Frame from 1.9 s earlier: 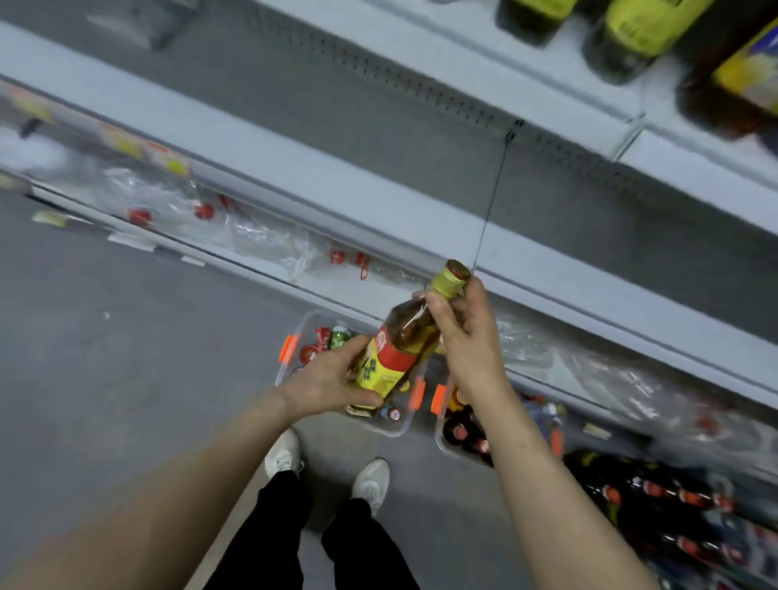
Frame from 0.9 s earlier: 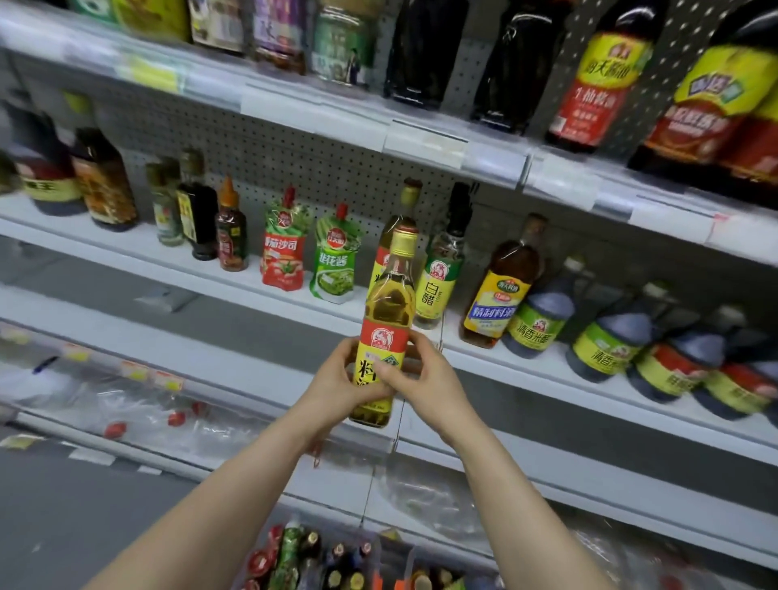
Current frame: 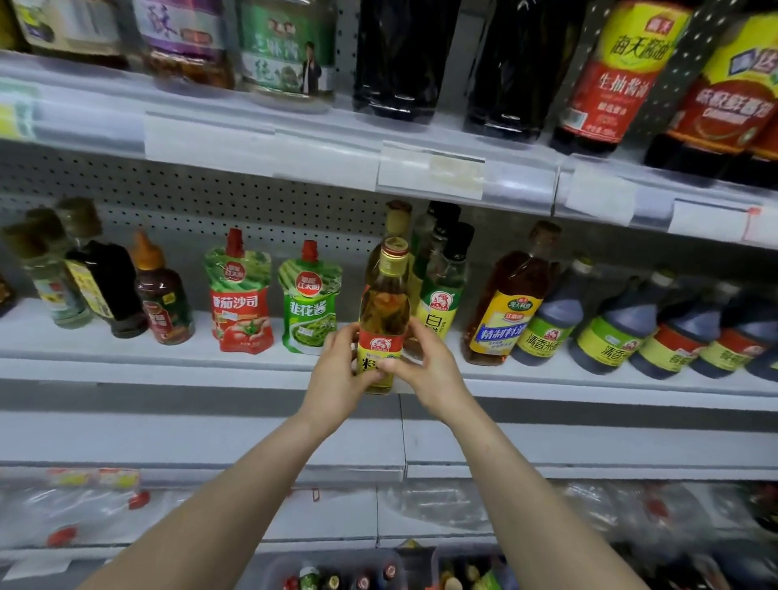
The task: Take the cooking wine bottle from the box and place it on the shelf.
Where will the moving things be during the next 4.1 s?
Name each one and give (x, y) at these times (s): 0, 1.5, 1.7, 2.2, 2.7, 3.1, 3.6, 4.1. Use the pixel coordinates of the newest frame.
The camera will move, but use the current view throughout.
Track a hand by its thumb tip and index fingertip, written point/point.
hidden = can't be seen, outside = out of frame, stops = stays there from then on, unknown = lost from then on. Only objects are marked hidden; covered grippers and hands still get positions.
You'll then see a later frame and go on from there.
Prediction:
cooking wine bottle with yellow and red label: (383, 322) (385, 292) (384, 285) (379, 280) (370, 262) stops
left hand: (385, 371)/(367, 327) (381, 344)/(364, 307) (377, 339)/(361, 313) (375, 339)/(358, 318) (381, 419)/(371, 392) (368, 537)/(353, 508) outside outside
right hand: (376, 359)/(392, 321) (382, 333)/(392, 295) (385, 331)/(391, 295) (392, 357)/(393, 312) (408, 427)/(399, 386) (404, 529)/(390, 489) outside outside

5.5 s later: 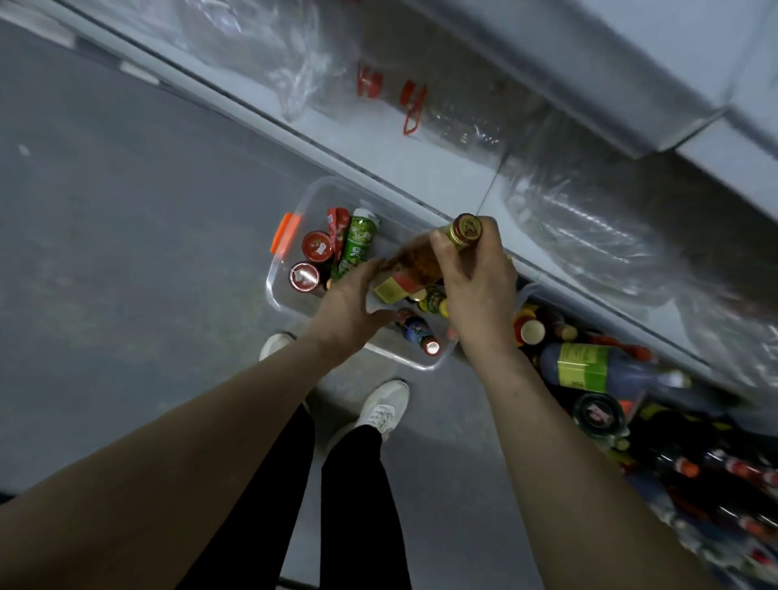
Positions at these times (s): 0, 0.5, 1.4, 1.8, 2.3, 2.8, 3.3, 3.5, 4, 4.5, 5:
cooking wine bottle with yellow and red label: (417, 265) (496, 308) hidden hidden hidden hidden hidden hidden hidden hidden hidden
left hand: (397, 316)/(383, 258) (484, 469)/(438, 327) unknown

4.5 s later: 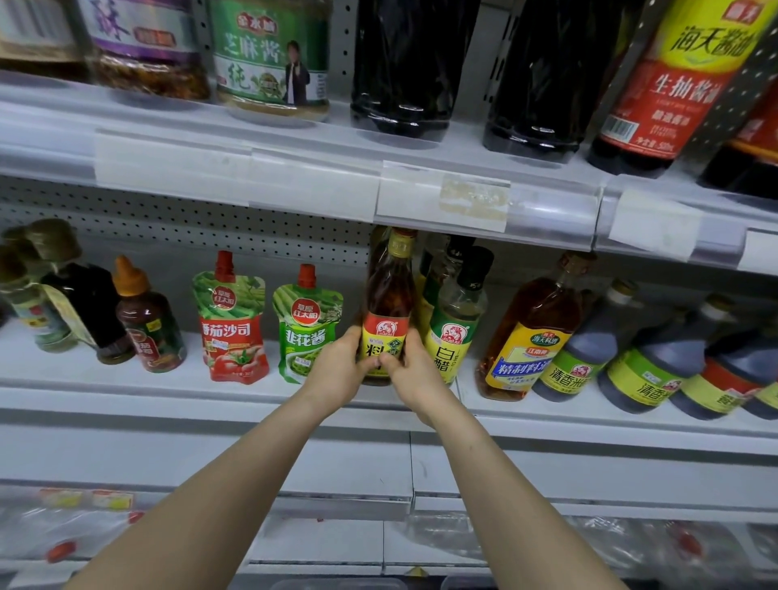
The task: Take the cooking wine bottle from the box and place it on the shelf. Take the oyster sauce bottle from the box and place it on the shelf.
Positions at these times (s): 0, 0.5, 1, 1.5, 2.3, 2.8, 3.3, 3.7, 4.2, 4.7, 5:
cooking wine bottle with yellow and red label: (388, 310) (380, 306) (372, 284) stops
left hand: (381, 357)/(369, 339) (379, 350)/(363, 340) (371, 382)/(348, 342) (348, 543)/(346, 506) outside outside outside outside outside outside outside/(436, 571)
right hand: (379, 354)/(389, 330) (378, 346)/(387, 328) (393, 381)/(412, 337) (407, 537)/(399, 490) outside outside outside outside outside (423, 525)/(429, 528) (427, 503)/(427, 460)

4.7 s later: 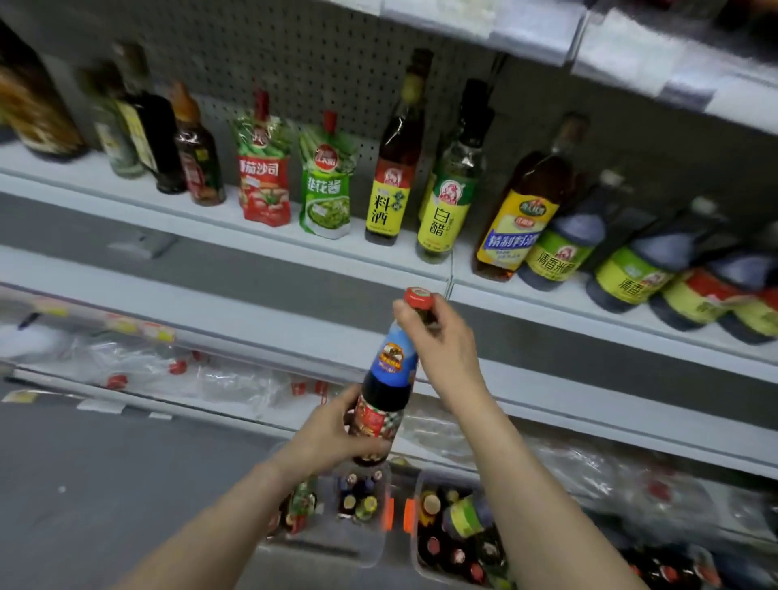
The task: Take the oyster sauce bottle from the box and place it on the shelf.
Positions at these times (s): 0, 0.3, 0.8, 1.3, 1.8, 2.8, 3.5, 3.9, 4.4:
oyster sauce bottle with blue label and red cap: (389, 381) (397, 311) (331, 101) outside outside outside outside outside outside
left hand: (389, 452)/(383, 392) (413, 390)/(399, 339) (367, 227)/(343, 166) outside outside outside outside outside outside
right hand: (394, 304)/(400, 313) (395, 261)/(403, 241) (316, 101)/(324, 49) outside outside outside outside outside outside

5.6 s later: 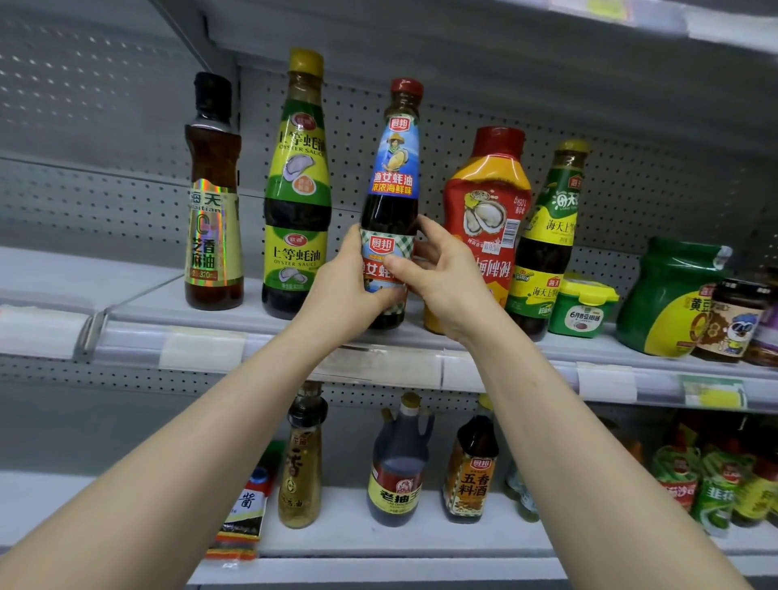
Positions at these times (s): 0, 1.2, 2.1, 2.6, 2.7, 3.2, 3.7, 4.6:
left hand: (404, 287)/(380, 231) (379, 302)/(355, 213) (374, 297)/(361, 224) (530, 384)/(536, 332) (612, 426)/(615, 374) outside outside outside
right hand: (385, 261)/(398, 217) (383, 295)/(410, 229) (381, 295)/(400, 238) (561, 385)/(562, 331) (650, 430)/(645, 375) outside outside outside

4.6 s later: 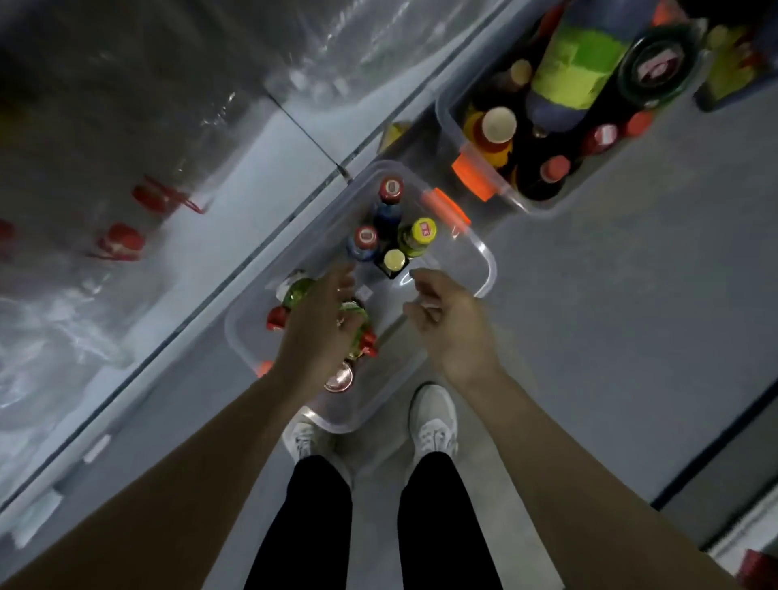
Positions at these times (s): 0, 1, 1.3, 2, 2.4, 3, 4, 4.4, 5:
oyster sauce bottle with blue label and red cap: (362, 243) (361, 261) (382, 262) hidden hidden hidden hidden hidden hidden
left hand: (360, 312)/(353, 266) (358, 284)/(360, 245) (367, 320)/(366, 247) unknown
right hand: (413, 310)/(413, 276) (359, 256)/(374, 235) (396, 228)/(404, 205) unknown

